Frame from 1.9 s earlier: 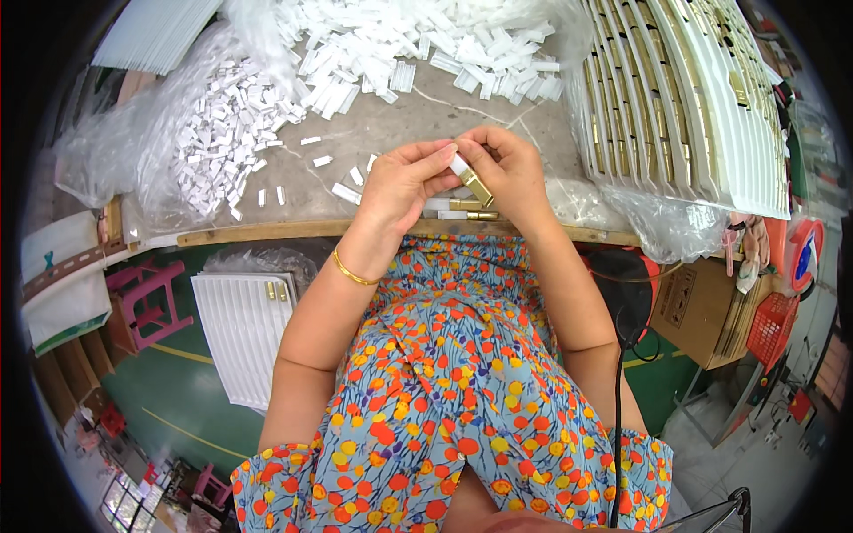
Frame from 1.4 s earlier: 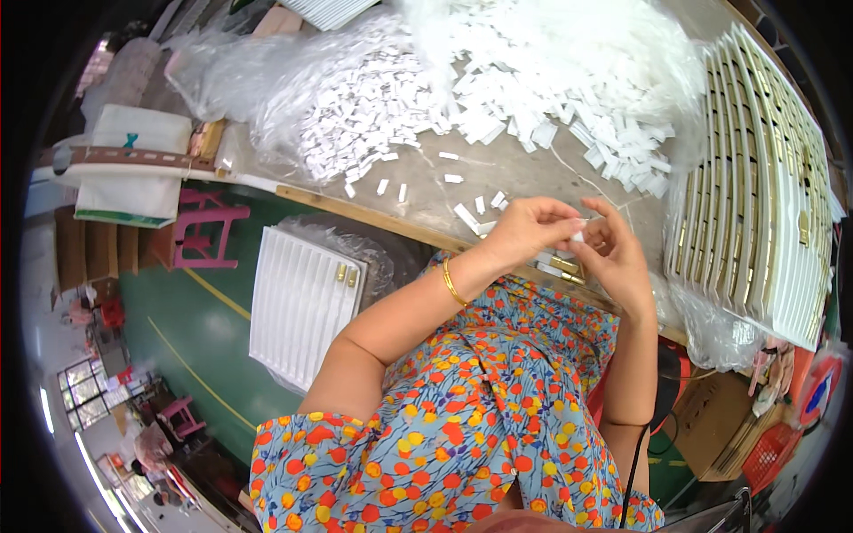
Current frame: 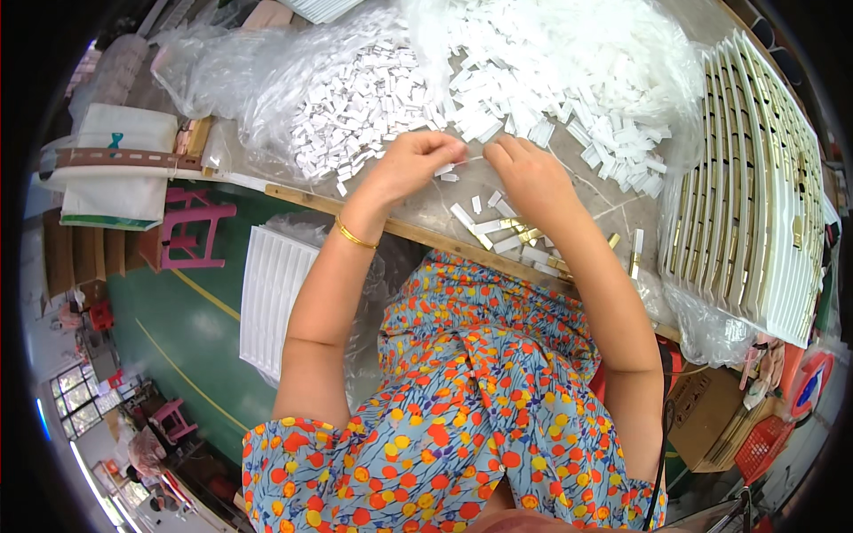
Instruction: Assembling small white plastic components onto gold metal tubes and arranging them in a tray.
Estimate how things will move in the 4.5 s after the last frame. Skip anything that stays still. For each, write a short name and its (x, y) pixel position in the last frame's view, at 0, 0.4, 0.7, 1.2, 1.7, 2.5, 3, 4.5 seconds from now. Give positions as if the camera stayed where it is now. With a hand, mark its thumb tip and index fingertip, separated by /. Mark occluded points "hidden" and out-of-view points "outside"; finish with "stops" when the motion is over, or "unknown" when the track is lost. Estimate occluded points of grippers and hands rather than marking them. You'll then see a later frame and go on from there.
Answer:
translucent plastic sleeve: hidden hidden hidden hidden hidden hidden (539, 175) (570, 184)
left hand: (457, 148)/(460, 147) (498, 168)/(507, 169) (520, 177)/(526, 170) (528, 198)/(529, 192) (544, 212)/(547, 209) (470, 138)/(471, 123) (533, 178)/(541, 164) (566, 189)/(573, 176)
right hand: (502, 167)/(495, 157) (529, 169)/(526, 161) (542, 172)/(540, 164) (559, 207)/(555, 202) (571, 211)/(568, 201) (590, 193)/(591, 185) (566, 179)/(568, 171) (584, 184)/(587, 179)

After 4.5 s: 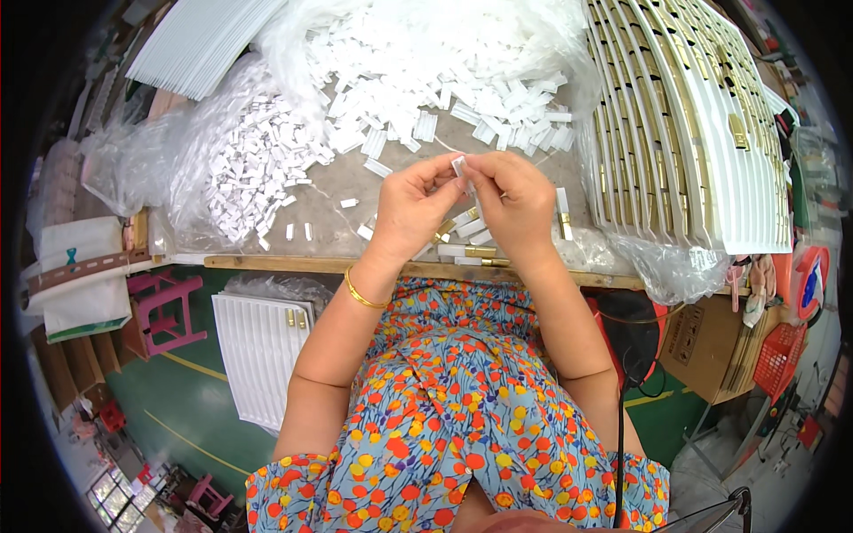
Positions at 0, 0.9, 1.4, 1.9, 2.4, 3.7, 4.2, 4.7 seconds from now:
translucent plastic sleeve: (461, 171) (457, 158) (453, 174) (446, 176) (433, 171) (436, 174) (438, 187) (445, 185)
small white plastic insert: hidden hidden hidden hidden hidden (461, 176) (470, 184) (481, 183)
left hand: (459, 177)/(466, 160) (453, 159)/(462, 151) (441, 155)/(454, 153) (442, 167)/(448, 158) (421, 162)/(434, 158) (427, 169)/(442, 162) (433, 182)/(442, 176) (447, 184)/(450, 169)
right hand: (473, 165)/(474, 160) (471, 181)/(462, 159) (456, 192)/(455, 194) (455, 198)/(452, 196) (498, 113)/(499, 110) (465, 191)/(460, 159) (481, 189)/(480, 176) (484, 203)/(482, 181)

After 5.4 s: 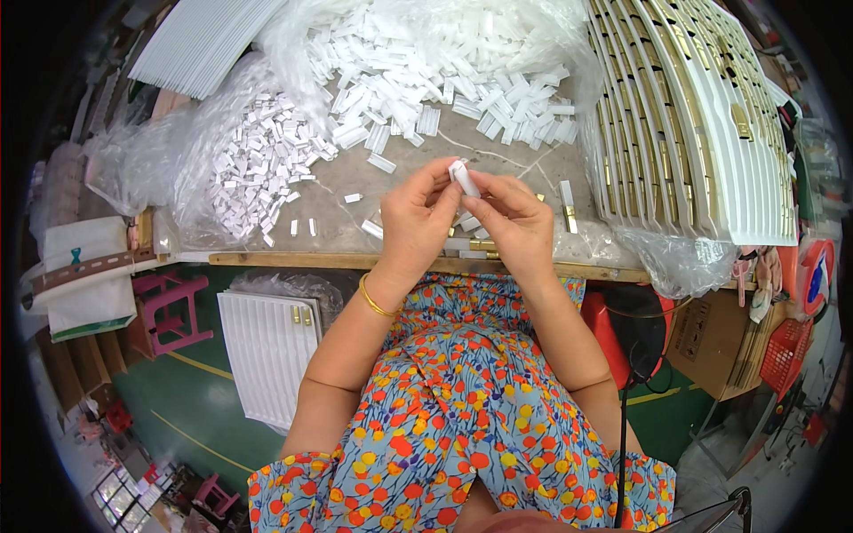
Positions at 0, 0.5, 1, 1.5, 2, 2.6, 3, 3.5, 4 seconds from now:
translucent plastic sleeve: (456, 175) (455, 172) (456, 173) (459, 173) (462, 174) (460, 186) (460, 188) (460, 188) (465, 195)
small white plastic insert: (467, 180) (467, 176) (467, 177) (468, 176) (470, 176) (453, 169) (453, 175) (456, 175) (457, 186)
right hand: (469, 203)/(471, 174) (470, 196)/(474, 171) (470, 199)/(472, 173) (474, 198)/(474, 172) (475, 200)/(476, 172) (470, 199)/(469, 175) (476, 190)/(461, 205) (468, 195)/(462, 212) (475, 208)/(481, 212)

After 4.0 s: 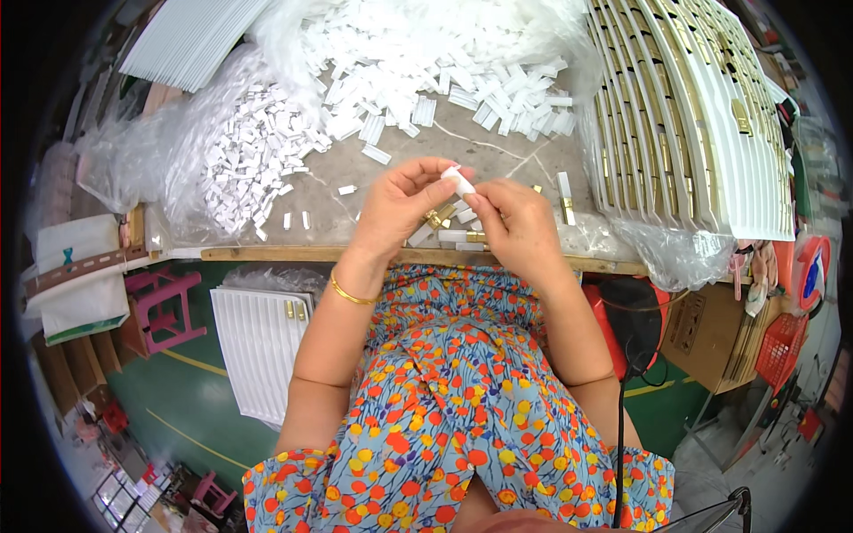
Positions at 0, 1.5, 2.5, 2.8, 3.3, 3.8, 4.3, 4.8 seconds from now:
translucent plastic sleeve: (462, 185) (481, 161) (445, 188) (443, 192) (447, 191) (450, 190) (453, 189) (467, 193)
small white plastic insert: (454, 176) (496, 144) (475, 168) (474, 175) (481, 176) hidden hidden hidden
gold metal tube: (740, 116) (744, 112) (499, 155) (496, 163) (505, 168) (500, 178) (494, 178) (509, 179)
left hand: (450, 174)/(459, 164) (481, 164)/(486, 158) (463, 181)/(465, 169) (463, 187)/(467, 178) (469, 187)/(470, 178) (470, 196)/(472, 183) (462, 198)/(475, 166) (476, 194)/(483, 170)
right hand: (472, 198)/(479, 202) (745, 116)/(748, 108) (506, 157)/(509, 141) (504, 167)/(507, 152) (513, 175)/(517, 157) (507, 183)/(510, 165) (501, 180)/(505, 165) (511, 184)/(509, 158)

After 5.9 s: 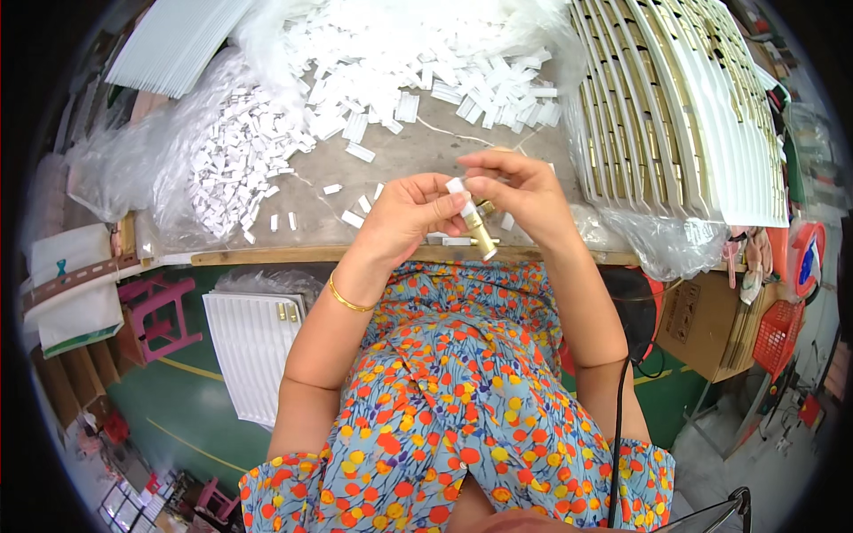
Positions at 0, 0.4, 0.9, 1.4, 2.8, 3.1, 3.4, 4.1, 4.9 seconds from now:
translucent plastic sleeve: (460, 196) (477, 201) (473, 195) (495, 205) hidden hidden hidden hidden hidden
gold metal tube: (481, 236) (497, 231) (495, 224) (525, 209) hidden hidden hidden hidden hidden
translucent plastic sleeve: hidden hidden hidden hidden (379, 159) (390, 164) (398, 166) (409, 153) (427, 153)
left hand: (457, 190)/(467, 189) (468, 187)/(478, 202) (465, 186)/(474, 198) (387, 181)/(385, 167) (383, 152)/(383, 157) (392, 159)/(394, 163) (398, 163)/(401, 162) (416, 163)/(411, 149) (422, 155)/(425, 145)
right hand: (473, 177)/(467, 166) (474, 178)/(473, 182) (475, 173)/(474, 177) (516, 212)/(514, 193) (421, 152)/(418, 151) (428, 153)/(421, 149) (436, 154)/(424, 150) (428, 151)/(430, 141) (442, 147)/(441, 140)

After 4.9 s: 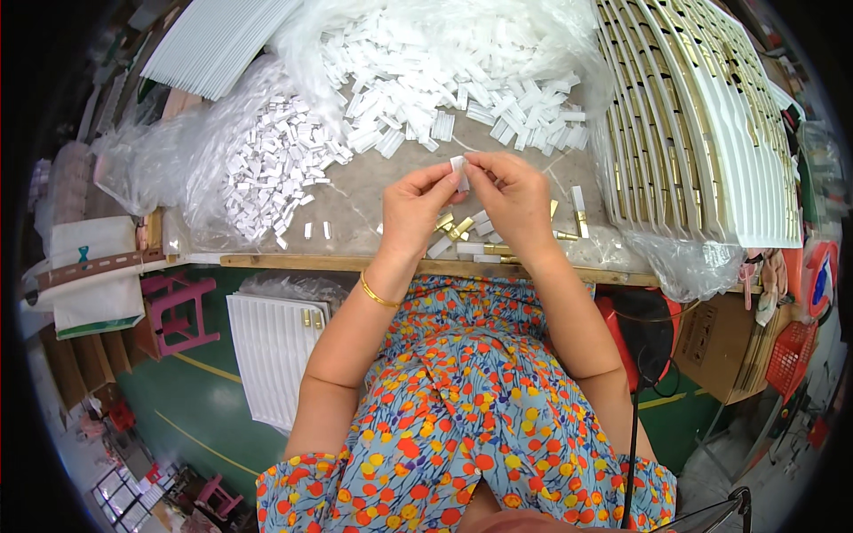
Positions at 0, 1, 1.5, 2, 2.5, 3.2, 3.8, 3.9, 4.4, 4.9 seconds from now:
translucent plastic sleeve: (460, 173) (455, 174) (455, 179) (441, 178) (448, 174) (452, 177) (458, 172) (458, 172) (470, 182) (474, 188)
small white plastic insert: hidden hidden hidden (509, 118) (469, 161) (475, 174) (469, 175) stops
left hand: (455, 175)/(458, 165) (440, 158)/(450, 162) (447, 166)/(454, 168) (437, 172)/(441, 169) (442, 168)/(449, 165) (450, 171)/(452, 167) (461, 182)/(460, 170) (461, 182)/(461, 169) (466, 181)/(468, 171) (461, 180)/(469, 168)
right hand: (475, 168)/(474, 161) (481, 186)/(481, 177) (470, 201)/(474, 194) (512, 121)/(514, 115) (479, 179)/(479, 156) (487, 184)/(481, 163) (476, 193)/(477, 169) (476, 193)/(477, 169) (476, 189)/(478, 169) (475, 204)/(465, 197)

